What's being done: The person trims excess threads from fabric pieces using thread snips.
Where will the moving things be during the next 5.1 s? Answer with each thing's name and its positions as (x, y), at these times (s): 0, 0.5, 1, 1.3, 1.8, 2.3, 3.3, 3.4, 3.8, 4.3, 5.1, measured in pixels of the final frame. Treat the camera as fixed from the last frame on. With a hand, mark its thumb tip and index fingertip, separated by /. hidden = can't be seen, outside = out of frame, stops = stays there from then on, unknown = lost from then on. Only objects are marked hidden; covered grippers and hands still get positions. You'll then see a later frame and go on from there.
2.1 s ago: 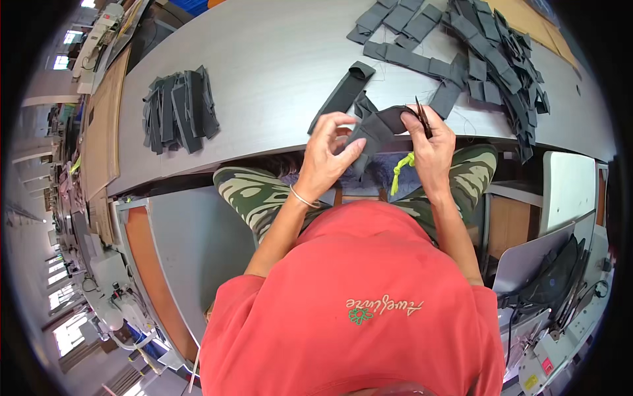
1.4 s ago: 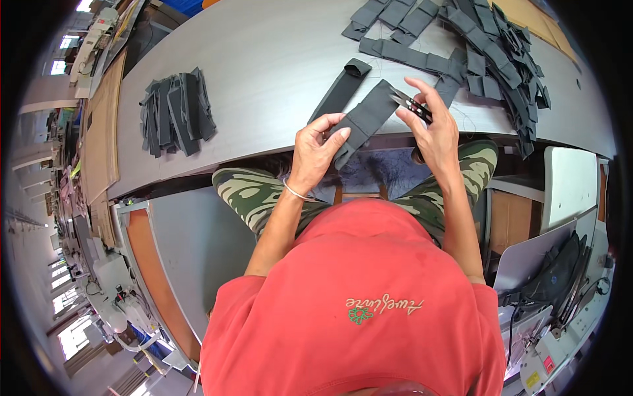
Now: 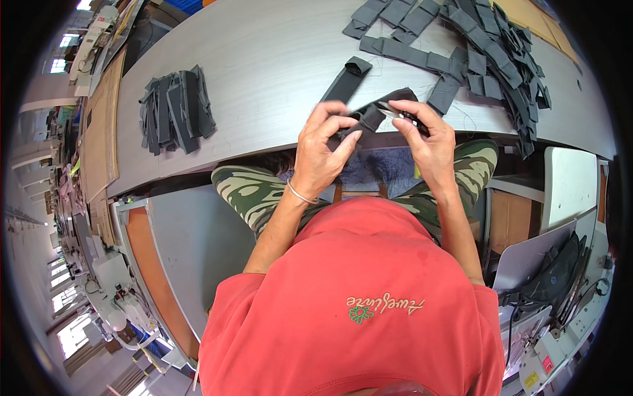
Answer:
dark gray folded fabric strip: (371, 117) (337, 106) (347, 110) (355, 114) (355, 110) (354, 110) (373, 121) (378, 131) (363, 160) stops
black thread snips with yellow-green cord: (402, 115) (404, 123) (387, 160) (387, 135) (405, 128) (397, 146) (405, 154) (419, 145) (419, 118) (402, 120) (390, 126)
left hand: (355, 134)/(351, 122) (337, 122)/(334, 103) (342, 126)/(343, 117) (356, 133)/(354, 130) (359, 129)/(352, 129) (356, 132)/(347, 131) (365, 128)/(355, 139) (354, 115)/(342, 128) (373, 126)/(374, 120) (365, 123)/(367, 123) (369, 125)/(371, 124)
right hand: (395, 124)/(392, 110) (392, 130)/(393, 108) (384, 161)/(370, 149) (392, 141)/(378, 124) (397, 135)/(398, 117) (396, 148)/(393, 139) (405, 150)/(391, 135) (413, 146)/(401, 126) (406, 117)/(404, 98) (408, 127)/(401, 114) (394, 131)/(390, 120)

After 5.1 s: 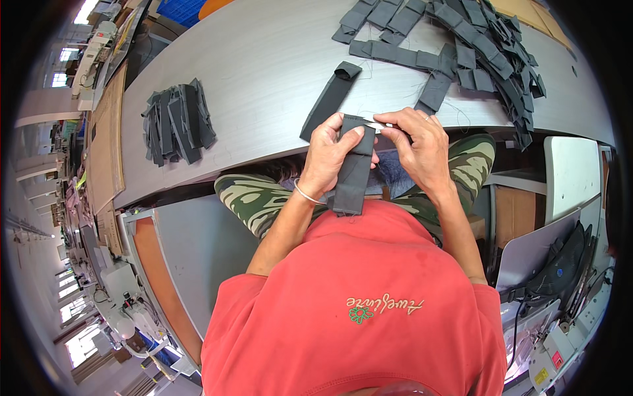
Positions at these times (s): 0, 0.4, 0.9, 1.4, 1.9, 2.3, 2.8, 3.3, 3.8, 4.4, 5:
dark gray folded fabric strip: (354, 164) (357, 167) (360, 169) (350, 161) (343, 158) (346, 161) (354, 162) (353, 166) (351, 159) (347, 160) (367, 163)
black thread snips with yellow-green cord: (382, 127) (375, 124) (390, 114) (387, 143) (382, 115) (371, 141) (357, 152) (365, 146) (419, 135) (416, 128) (417, 118)
left hand: (361, 127)/(364, 127) (365, 129)/(366, 127) (372, 137)/(372, 132) (342, 114)/(353, 102) (334, 113)/(344, 115) (331, 116)/(348, 121) (338, 116)/(344, 110) (334, 118)/(348, 120) (329, 114)/(344, 105) (325, 119)/(340, 113) (361, 163)/(342, 126)
right hand: (386, 131)/(381, 121) (381, 128)/(374, 118) (374, 122)/(373, 120) (375, 145)/(370, 120) (367, 122)/(370, 107) (374, 145)/(372, 136) (358, 154)/(358, 146) (351, 152)/(357, 139) (406, 137)/(412, 141) (401, 127)/(402, 128) (400, 123)/(389, 128)

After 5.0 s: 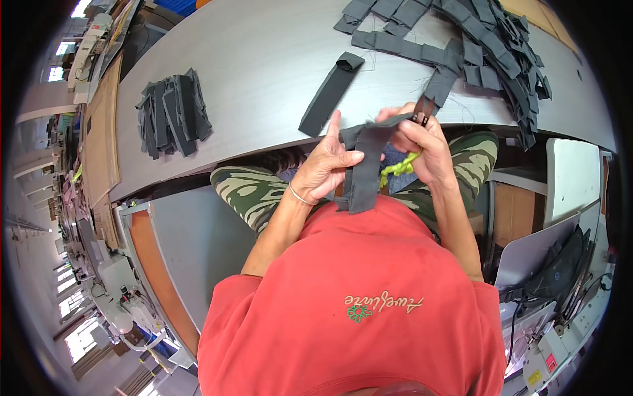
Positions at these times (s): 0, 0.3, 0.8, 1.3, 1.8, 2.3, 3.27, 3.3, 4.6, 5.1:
dark gray folded fabric strip: (368, 158) (367, 142) (361, 119) (359, 122) (343, 126) (337, 103) (338, 109) (338, 108) (345, 116) (344, 114)
black thread snips with yellow-green cord: (422, 114) (411, 125) (425, 134) (392, 174) (379, 169) (405, 130) (394, 131) (396, 132) (371, 132) (370, 132)
left hand: (361, 158)/(343, 118) (371, 171)/(370, 119) (347, 137)/(344, 99) (349, 117)/(359, 116) (342, 113)/(337, 109) (354, 127)/(319, 89) (356, 137)/(314, 95) (356, 137)/(313, 95) (368, 149)/(330, 107) (366, 142)/(329, 103)
right hand: (404, 118)/(392, 123) (388, 137)/(389, 123) (398, 137)/(394, 124) (386, 164)/(372, 155) (389, 163)/(382, 156) (392, 145)/(395, 121) (393, 138)/(392, 122) (395, 138)/(393, 122) (370, 134)/(373, 128) (379, 136)/(377, 130)

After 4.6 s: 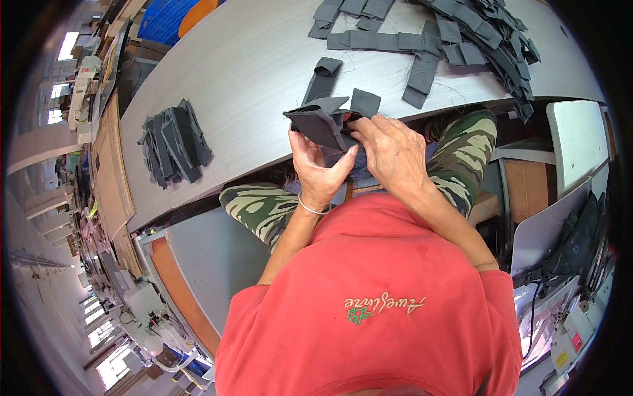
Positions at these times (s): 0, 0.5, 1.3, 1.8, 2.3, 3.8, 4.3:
dark gray folded fabric strip: (328, 123) (327, 121) (350, 140) (354, 143) (355, 156) (351, 147) (351, 143)
black thread snips with yellow-green cord: (358, 134) (356, 134) (361, 101) (389, 93) (370, 169) (383, 121) (385, 132)
left hand: (357, 151)/(312, 117) (354, 144)/(311, 113) (353, 141)/(333, 103) (356, 146)/(344, 107) (346, 133)/(337, 121) (350, 144)/(347, 114) (355, 146)/(343, 117)
right hand: (357, 135)/(359, 129) (367, 136)/(364, 130) (367, 107)/(361, 94) (377, 99)/(377, 85) (377, 161)/(362, 152) (378, 127)/(376, 117) (365, 134)/(369, 132)

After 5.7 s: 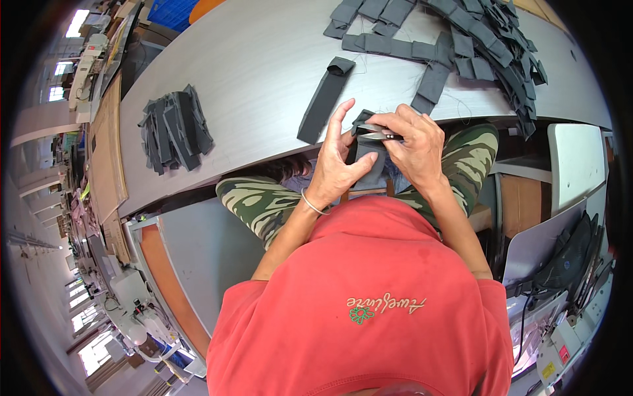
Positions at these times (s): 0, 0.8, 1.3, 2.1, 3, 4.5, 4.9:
dark gray folded fabric strip: (367, 150) (361, 142) (362, 142) (354, 139) (344, 122) (349, 129) (355, 127)
black thread snips with yellow-green cord: (382, 135) (384, 150) (381, 131) (388, 127) (406, 131) (386, 139) (382, 164)
left hand: (376, 157)/(351, 102) (350, 126)/(355, 141) (351, 131)/(352, 149) (344, 130)/(349, 143) (345, 145)/(334, 137) (352, 149)/(341, 144) (347, 136)/(329, 119)
right hand: (380, 133)/(377, 121) (384, 153)/(366, 134) (390, 130)/(375, 120) (395, 132)/(385, 119) (400, 137)/(392, 119) (376, 145)/(372, 134) (370, 168)/(367, 162)

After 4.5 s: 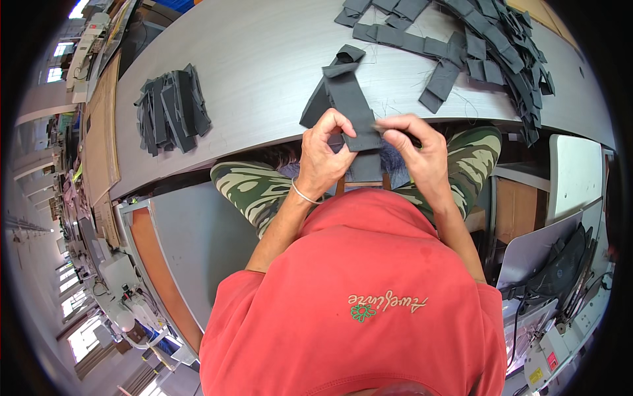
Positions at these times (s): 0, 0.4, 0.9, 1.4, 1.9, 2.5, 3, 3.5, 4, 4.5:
dark gray folded fabric strip: (355, 119) (361, 117) (363, 111) (364, 114) (371, 125) (365, 119) (363, 114) (365, 117) (365, 117) (388, 109)
black thread snips with yellow-green cord: (393, 132) (386, 157) (388, 141) (410, 119) (380, 120) (395, 125) (399, 120) (402, 121) (443, 115) (408, 115)
left hand: (356, 140)/(345, 133) (352, 126)/(335, 107) (353, 124)/(355, 113) (355, 127)/(356, 116) (365, 133)/(366, 123) (352, 130)/(352, 125) (354, 128)/(352, 119) (357, 132)/(355, 125) (354, 133)/(354, 124) (386, 157)/(387, 133)
right hand: (382, 137)/(378, 125) (374, 160)/(371, 154) (378, 151)/(377, 122) (403, 125)/(403, 113) (387, 124)/(386, 114) (398, 128)/(397, 114) (397, 129)/(395, 121) (400, 126)/(400, 116) (426, 113)/(421, 115) (392, 120)/(395, 95)

